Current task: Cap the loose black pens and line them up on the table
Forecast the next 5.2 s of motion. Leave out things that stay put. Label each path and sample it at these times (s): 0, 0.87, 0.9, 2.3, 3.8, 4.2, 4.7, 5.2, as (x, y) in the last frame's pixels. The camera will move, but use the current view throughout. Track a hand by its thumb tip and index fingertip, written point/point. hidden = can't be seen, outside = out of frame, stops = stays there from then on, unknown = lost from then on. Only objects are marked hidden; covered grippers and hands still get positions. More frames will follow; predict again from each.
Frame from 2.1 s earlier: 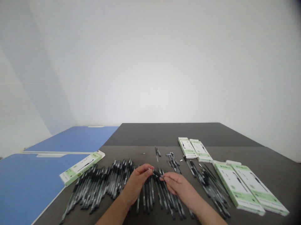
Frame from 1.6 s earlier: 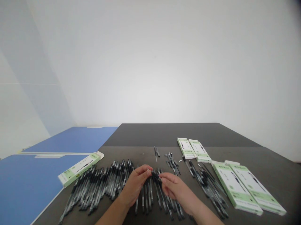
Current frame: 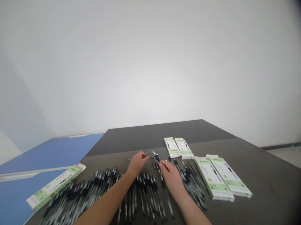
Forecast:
black gel pen: (161, 164) (139, 183) (138, 183) (127, 210) (133, 211) stops
black gel pen: hidden hidden hidden hidden (191, 192) (186, 194) (155, 201) (155, 203)
clear pen cap: (147, 154) (139, 181) (139, 182) hidden hidden hidden hidden hidden
left hand: (147, 157)/(147, 158) (137, 181)/(139, 179) (138, 181)/(139, 180) (135, 180)/(140, 176) (134, 180)/(139, 176) (135, 180)/(140, 177) (152, 186)/(159, 190) (152, 187)/(158, 191)
right hand: (159, 163)/(159, 170) (150, 183)/(147, 185) (150, 183)/(147, 186) (163, 198)/(162, 196) (193, 192)/(194, 197) (189, 198)/(189, 206) (183, 188)/(182, 192) (187, 189)/(187, 190)

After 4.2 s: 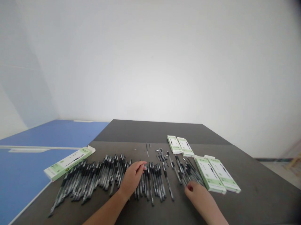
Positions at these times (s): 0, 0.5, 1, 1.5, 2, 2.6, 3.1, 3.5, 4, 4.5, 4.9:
black gel pen: (186, 184) (163, 184) (162, 185) (168, 198) (169, 199) (168, 201) (168, 201) (167, 193) (162, 185) (156, 172) (153, 169)
thin pen refill: hidden hidden hidden (180, 156) (175, 162) (174, 164) (175, 167) hidden hidden hidden hidden
small silver pen tip: hidden hidden hidden hidden hidden hidden hidden hidden hidden (160, 154) (152, 162)
left hand: (144, 166)/(148, 164) (161, 172)/(165, 176) (161, 173)/(165, 177) (173, 193)/(175, 201) (174, 196)/(175, 206) (174, 196)/(174, 206) (173, 196)/(174, 206) (171, 191)/(173, 197) (165, 179)/(167, 187) (157, 167)/(160, 173) (156, 164)/(160, 166)
right hand: (188, 187)/(187, 193) (184, 178)/(182, 182) (186, 180)/(186, 182) (178, 170)/(179, 175) (172, 175)/(172, 179) (172, 178)/(173, 182) (171, 186)/(169, 181) (179, 172)/(173, 173) (165, 156)/(166, 152) (160, 155)/(157, 156) (152, 164)/(151, 166)

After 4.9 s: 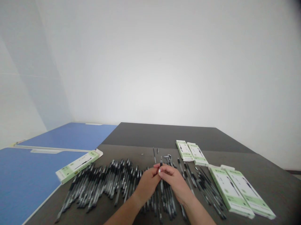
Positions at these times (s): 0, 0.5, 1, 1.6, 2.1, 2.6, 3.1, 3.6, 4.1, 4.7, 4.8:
black gel pen: (161, 178) (165, 173) (168, 175) (166, 178) (167, 178) (163, 179) (164, 178) (166, 179) (183, 165) (184, 164) (181, 163)
left hand: (164, 172)/(168, 175) (159, 171)/(163, 170) (154, 168)/(155, 167) (153, 166)/(154, 167) (158, 170)/(161, 171) (155, 166)/(158, 168) (154, 166)/(157, 166) (155, 164)/(158, 164) (160, 148)/(161, 148) (162, 145)/(162, 148) (162, 144)/(163, 148)
right hand: (159, 173)/(158, 175) (162, 173)/(162, 175) (165, 170)/(159, 175) (156, 180)/(154, 188) (160, 178)/(157, 186) (157, 181)/(158, 170) (160, 173)/(156, 177) (160, 174)/(156, 176) (177, 160)/(175, 163) (180, 160)/(175, 159) (177, 161)/(172, 159)

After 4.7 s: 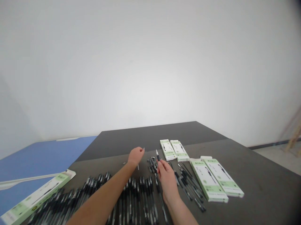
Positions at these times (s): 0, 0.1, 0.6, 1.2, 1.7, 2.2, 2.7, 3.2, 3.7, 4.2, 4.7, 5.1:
black gel pen: (162, 204) (162, 204) (162, 204) (162, 204) (162, 204) (148, 205) hidden hidden hidden hidden hidden hidden
black gel pen: (160, 167) (158, 167) (151, 176) (149, 173) (169, 186) (151, 195) (150, 198) (148, 208) stops
black gel pen: (173, 186) (173, 186) (173, 186) (173, 186) (173, 186) (173, 186) (173, 186) (173, 185) (151, 201) (142, 202) (142, 204) (142, 207)
clear pen cap: (143, 151) (143, 151) (137, 162) (142, 161) hidden hidden hidden hidden hidden hidden hidden hidden
left hand: (145, 150)/(145, 152) (143, 148)/(145, 153) (138, 163)/(140, 163) (138, 167)/(141, 166) (137, 197)/(145, 190) (133, 194)/(141, 189) (134, 195)/(143, 190) (134, 195)/(142, 189) (151, 198)/(157, 200) (143, 191)/(151, 195) (145, 193)/(152, 197) (145, 193)/(152, 199)
right hand: (159, 163)/(156, 163) (157, 164)/(153, 164) (148, 174)/(145, 170) (148, 172)/(145, 170) (167, 187)/(165, 181) (154, 200)/(149, 189) (156, 202)/(152, 190) (176, 188)/(177, 191) (160, 208)/(158, 215) (178, 176)/(181, 180) (178, 177)/(179, 180) (174, 173)/(175, 180)

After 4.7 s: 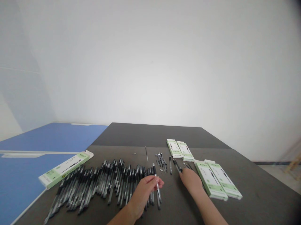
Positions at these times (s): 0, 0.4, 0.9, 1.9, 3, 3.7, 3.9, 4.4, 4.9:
black gel pen: (158, 186) (158, 187) (165, 202) (164, 192) (183, 165) (168, 177) (168, 177) (169, 180) (169, 182)
thin pen refill: hidden (177, 162) (172, 159) (166, 174) hidden hidden hidden hidden hidden
small silver pen tip: hidden hidden hidden hidden hidden (153, 162) (155, 164) (159, 168) hidden
left hand: (159, 178)/(163, 183) (159, 178)/(164, 185) (170, 199)/(174, 208) (169, 192)/(169, 201) (162, 171)/(162, 173) (151, 164)/(152, 162) (153, 164)/(154, 163) (161, 168)/(162, 170) (161, 168)/(163, 170)
right hand: (182, 173)/(183, 176) (181, 168)/(181, 175) (169, 169)/(170, 176) (163, 187)/(160, 183) (183, 156)/(178, 157) (162, 176)/(163, 181) (162, 176)/(163, 182) (164, 172)/(161, 181) (161, 176)/(161, 179)

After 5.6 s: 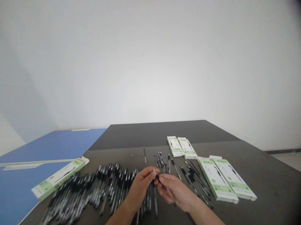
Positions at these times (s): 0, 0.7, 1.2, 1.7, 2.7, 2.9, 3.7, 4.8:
black gel pen: (165, 189) (170, 189) (171, 169) (169, 174) (166, 186) (164, 187) (148, 177) (147, 171)
left hand: (156, 172)/(159, 173) (145, 166)/(147, 162) (143, 165)/(146, 163) (149, 168)/(153, 166) (155, 172)/(158, 173) (155, 172)/(159, 176) (148, 168)/(151, 166) (149, 167)/(153, 167)
right hand: (160, 178)/(157, 185) (165, 183)/(168, 192) (167, 167)/(167, 168) (162, 171)/(163, 178) (164, 184)/(160, 184) (159, 183)/(155, 185) (173, 174)/(173, 176) (165, 167)/(165, 168)

